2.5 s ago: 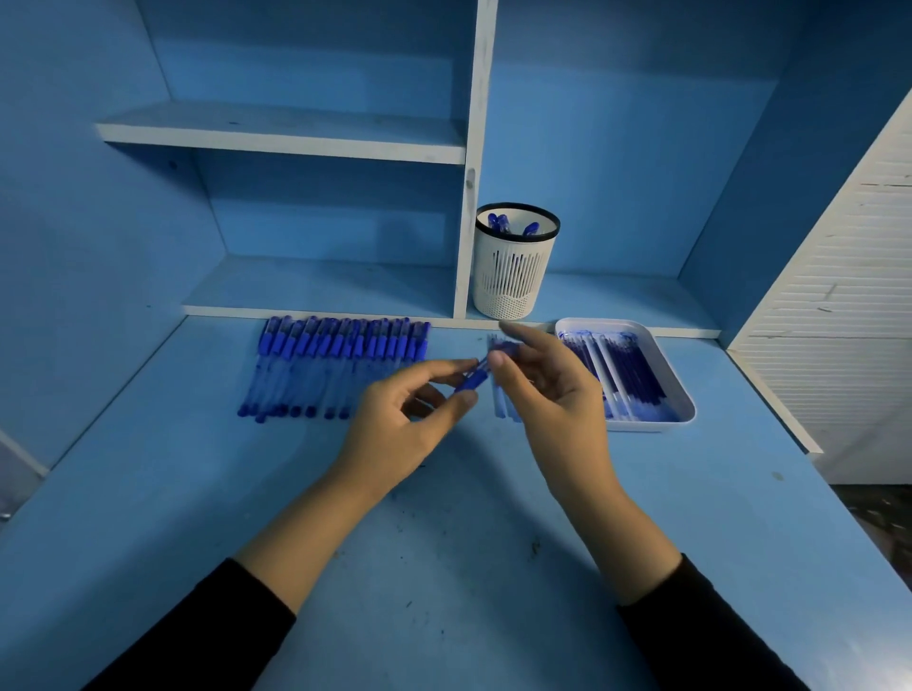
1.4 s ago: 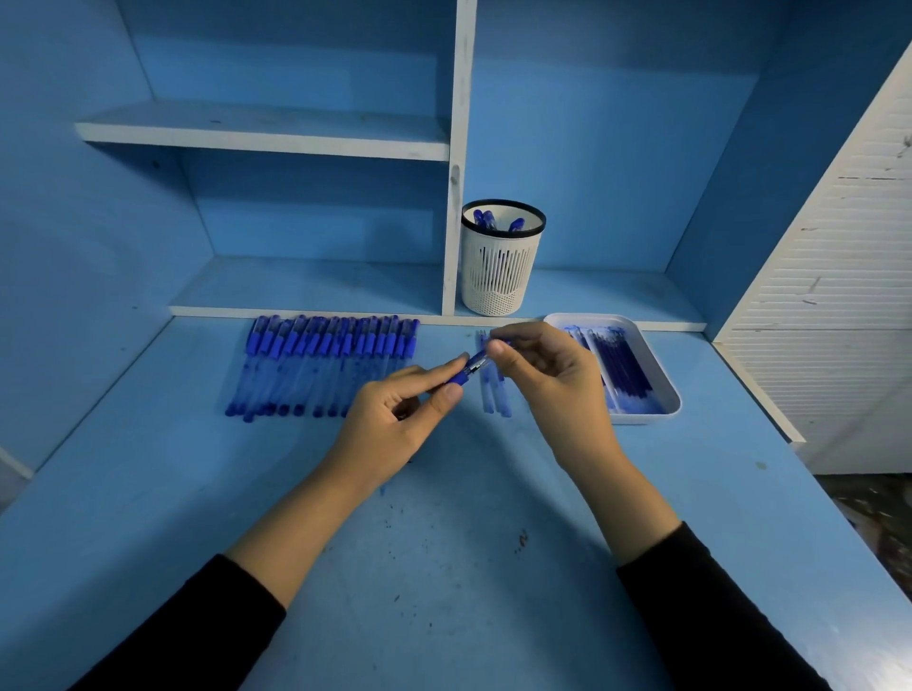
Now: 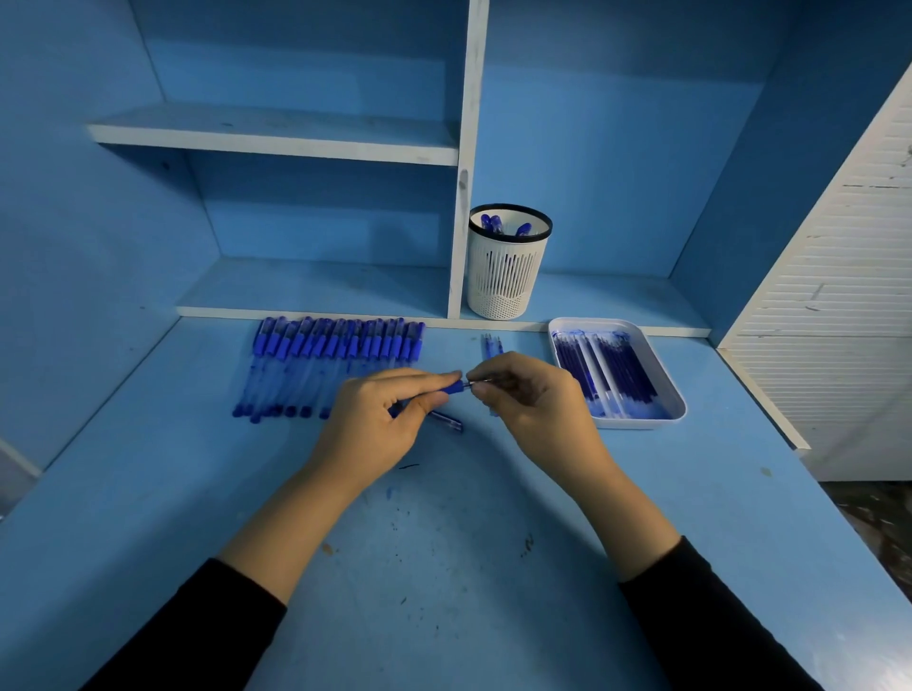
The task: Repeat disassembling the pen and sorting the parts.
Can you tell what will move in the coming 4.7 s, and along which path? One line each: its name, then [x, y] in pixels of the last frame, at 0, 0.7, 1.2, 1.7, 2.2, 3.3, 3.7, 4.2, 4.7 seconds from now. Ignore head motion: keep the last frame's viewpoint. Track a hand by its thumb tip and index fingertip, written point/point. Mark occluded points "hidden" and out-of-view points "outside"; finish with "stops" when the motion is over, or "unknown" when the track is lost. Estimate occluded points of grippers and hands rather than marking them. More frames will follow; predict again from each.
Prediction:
blue pen barrel: [415, 398] [417, 398] [418, 402] [416, 398] [411, 392] [419, 398] [423, 395] [435, 396] [435, 359]
silver pen tip cone: [470, 383] [477, 386] [477, 389] [474, 387] [491, 396] [472, 434] stops
used ink refill: hidden hidden hidden hidden [467, 374] [479, 378] [502, 358] [546, 338] [529, 367]
left hand: [443, 393]/[455, 366] [443, 397]/[456, 372] [444, 399]/[458, 375] [441, 397]/[455, 373] [434, 390]/[446, 366] [442, 395]/[454, 371] [447, 389]/[456, 367] [457, 391]/[466, 367] [453, 351]/[461, 331]
right hand: [479, 389]/[471, 384] [478, 393]/[476, 378] [477, 393]/[474, 383] [480, 388]/[477, 382] [492, 397]/[490, 390] [496, 379]/[498, 378] [551, 343]/[564, 326] [575, 330]/[572, 312] [534, 349]/[515, 332]

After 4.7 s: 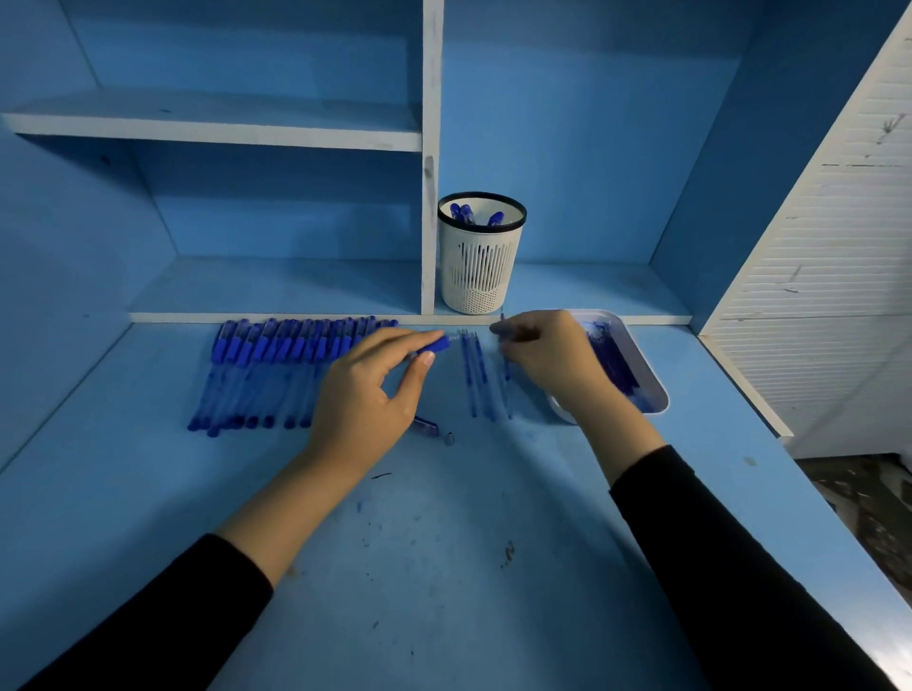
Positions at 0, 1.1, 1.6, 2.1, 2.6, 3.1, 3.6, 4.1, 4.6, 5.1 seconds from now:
blue pen barrel: [406, 360] [423, 367] [425, 368] [427, 370] [425, 370] [424, 372] [420, 369] [415, 370] [396, 392] [381, 392]
used ink refill: [506, 365] [479, 357] stops
full blue ink refill: hidden hidden [549, 328] [528, 325] [528, 324] [541, 306] [502, 317] [477, 335] [454, 361] [436, 364]
left hand: [425, 351]/[432, 329] [440, 363]/[450, 344] [441, 361]/[448, 337] [444, 364]/[450, 341] [443, 363]/[450, 339] [441, 363]/[448, 341] [435, 357]/[445, 336] [429, 359]/[440, 339] [416, 379]/[427, 355] [402, 381]/[412, 357]
right hand: [512, 344]/[492, 327] [583, 366]/[573, 358] [557, 342]/[542, 324] [519, 324]/[527, 320] [519, 324]/[527, 319] [519, 319]/[529, 316] [490, 340]/[484, 328] [495, 337]/[481, 326] [484, 355]/[479, 348] [455, 388]/[458, 393]

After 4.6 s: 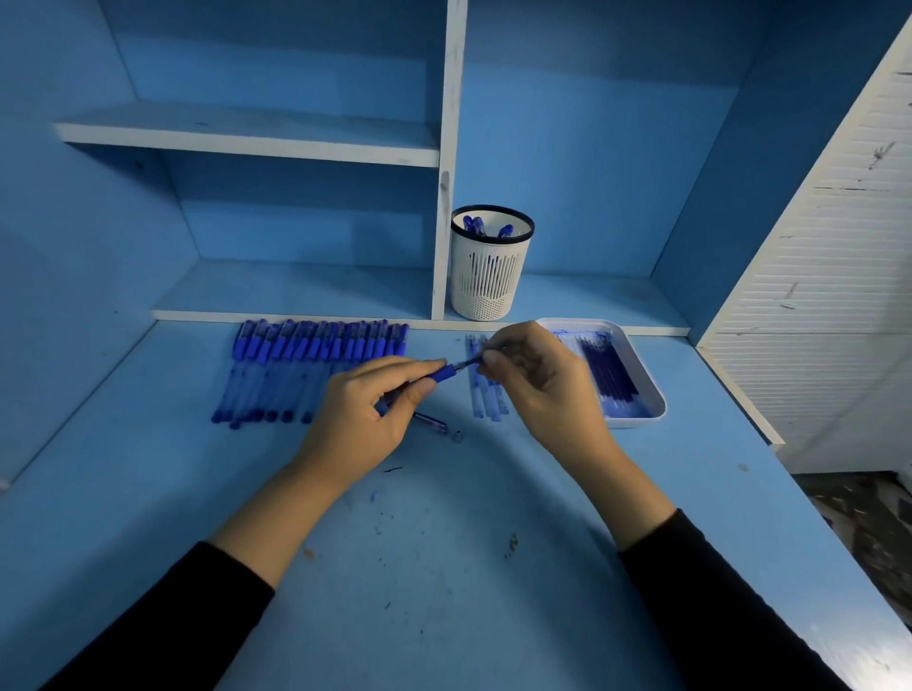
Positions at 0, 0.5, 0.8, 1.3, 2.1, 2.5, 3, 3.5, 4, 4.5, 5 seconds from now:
blue pen barrel: [409, 390] [395, 390] [393, 387] [402, 397] [403, 397] [403, 399] [404, 400] [394, 392] [381, 384] [390, 395] [396, 400]
blue pen cap: [432, 423] [432, 423] [432, 423] [432, 423] [432, 423] [432, 423] [432, 423] [432, 423] [440, 418] [469, 383] [451, 396]
silver pen tip cone: [457, 435] [457, 435] [459, 426] [459, 382] [459, 384] [465, 385] [465, 386] [456, 376] [438, 368] [447, 383] hidden
left hand: [428, 379]/[438, 357] [415, 380]/[424, 359] [414, 380]/[424, 361] [424, 386]/[435, 370] [426, 390]/[439, 373] [426, 391]/[438, 373] [427, 393]/[439, 375] [417, 382]/[427, 367] [399, 380]/[409, 362] [411, 390]/[424, 373] [414, 395]/[431, 381]
right hand: [492, 358]/[488, 351] [464, 389]/[467, 394] [466, 422]/[455, 417] [468, 388]/[464, 375] [467, 387]/[465, 382] [467, 393]/[464, 381] [465, 396]/[464, 381] [459, 395]/[463, 380] [459, 416]/[448, 411] [494, 379]/[479, 373] [463, 401]/[458, 388]

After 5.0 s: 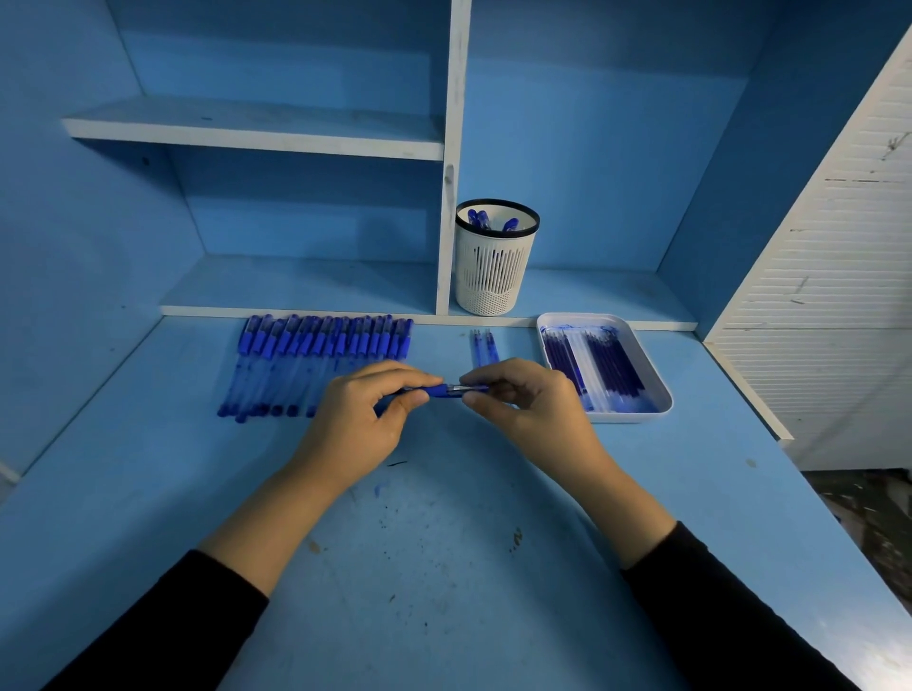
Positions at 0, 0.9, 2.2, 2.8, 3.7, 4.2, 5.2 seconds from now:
blue pen barrel: [400, 395] [493, 321] [521, 223] stops
blue pen cap: [456, 390] [552, 302] [523, 217] stops
blue pen barrel: [403, 355] [403, 355] [403, 355] [399, 364] [418, 357] [396, 373] [426, 397]
blue pen cap: [408, 329] [408, 329] [408, 329] [411, 329] [405, 302] [411, 308] [466, 363]
left hand: [419, 389]/[435, 375] [418, 334]/[429, 319] [386, 349]/[390, 316] [361, 375]/[368, 340] [381, 353]/[388, 318] [400, 356]/[399, 317] [439, 390]/[448, 355]
right hand: [468, 396]/[463, 382] [549, 313]/[562, 288] [475, 326]/[470, 312] [405, 376]/[395, 357] [431, 379]/[426, 351] [450, 370]/[446, 346] [473, 361]/[474, 349]

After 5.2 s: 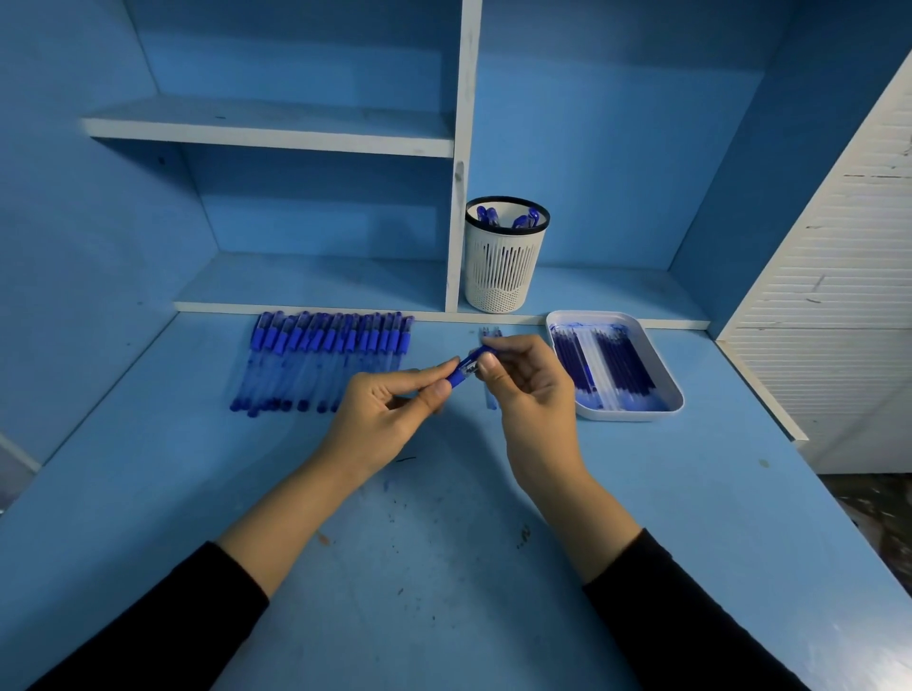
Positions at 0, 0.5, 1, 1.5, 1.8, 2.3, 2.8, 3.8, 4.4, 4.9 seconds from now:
blue pen barrel: [435, 392] [435, 390] [397, 363] [387, 369] [401, 392] [403, 390] [403, 394] [395, 385] stops
blue pen cap: [475, 359] [479, 347] [473, 358] [443, 408] stops
silver pen tip cone: hidden [470, 358] [440, 327] [437, 344] [457, 376] [463, 374] [460, 379] [467, 406] [461, 423] [461, 423]
used ink refill: hidden hidden hidden hidden hidden hidden hidden [451, 367] [456, 372] [501, 348]
left hand: [448, 386]/[457, 352] [449, 383]/[456, 341] [419, 355]/[420, 329] [413, 365]/[418, 341] [429, 386]/[443, 364] [429, 385]/[443, 362] [429, 387]/[443, 366] [420, 381]/[430, 359] stops
right hand: [482, 357]/[483, 345] [490, 340]/[492, 331] [478, 363]/[483, 354] [443, 388]/[452, 379] [462, 372]/[461, 379] [464, 382]/[463, 368] [462, 378]/[460, 376] [471, 405]/[468, 404] [461, 385]/[469, 364] [537, 340]/[535, 330]

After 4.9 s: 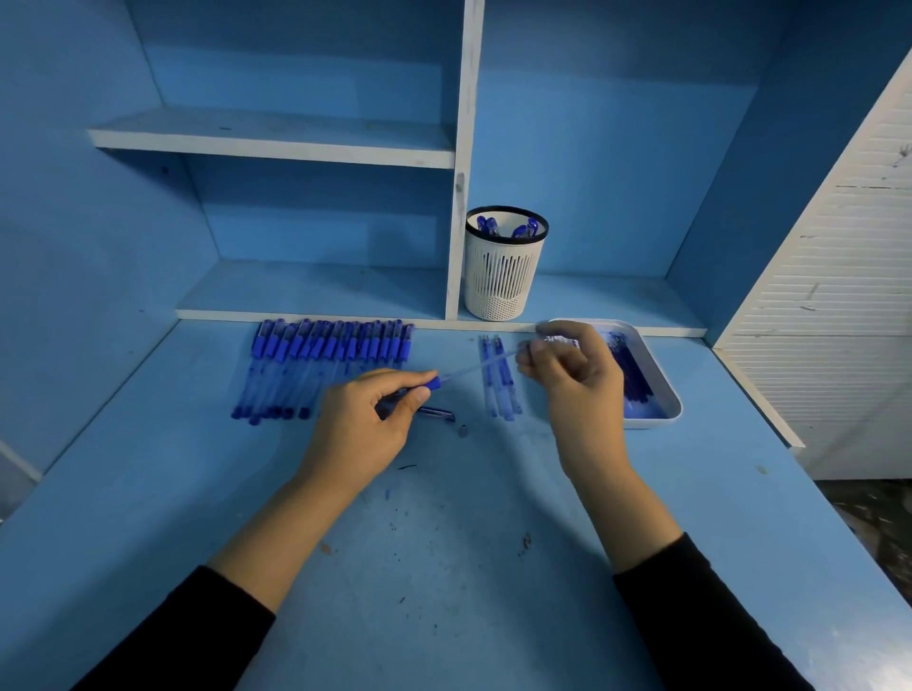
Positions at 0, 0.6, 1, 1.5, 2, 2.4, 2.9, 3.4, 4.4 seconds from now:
blue pen barrel: [399, 396] [420, 398] [435, 364] [447, 362] [450, 367] stops
used ink refill: [502, 356] [527, 337] [529, 343] [515, 370] stops
full blue ink refill: hidden hidden hidden hidden hidden [587, 372] [561, 339] [553, 332] [504, 347]
left hand: [422, 391]/[432, 370] [440, 391]/[450, 367] [448, 359]/[456, 335] [458, 355]/[468, 331] [467, 363]/[477, 341] [467, 366]/[479, 343] [472, 368]/[481, 342] [474, 369]/[482, 343] [462, 365]/[473, 339]
right hand: [537, 348]/[535, 338] [556, 327]/[554, 309] [537, 339]/[519, 328] [530, 340]/[517, 337] [593, 376]/[579, 367] [598, 374]/[580, 371] [563, 346]/[554, 326] [550, 328]/[558, 323] [523, 340]/[532, 327]

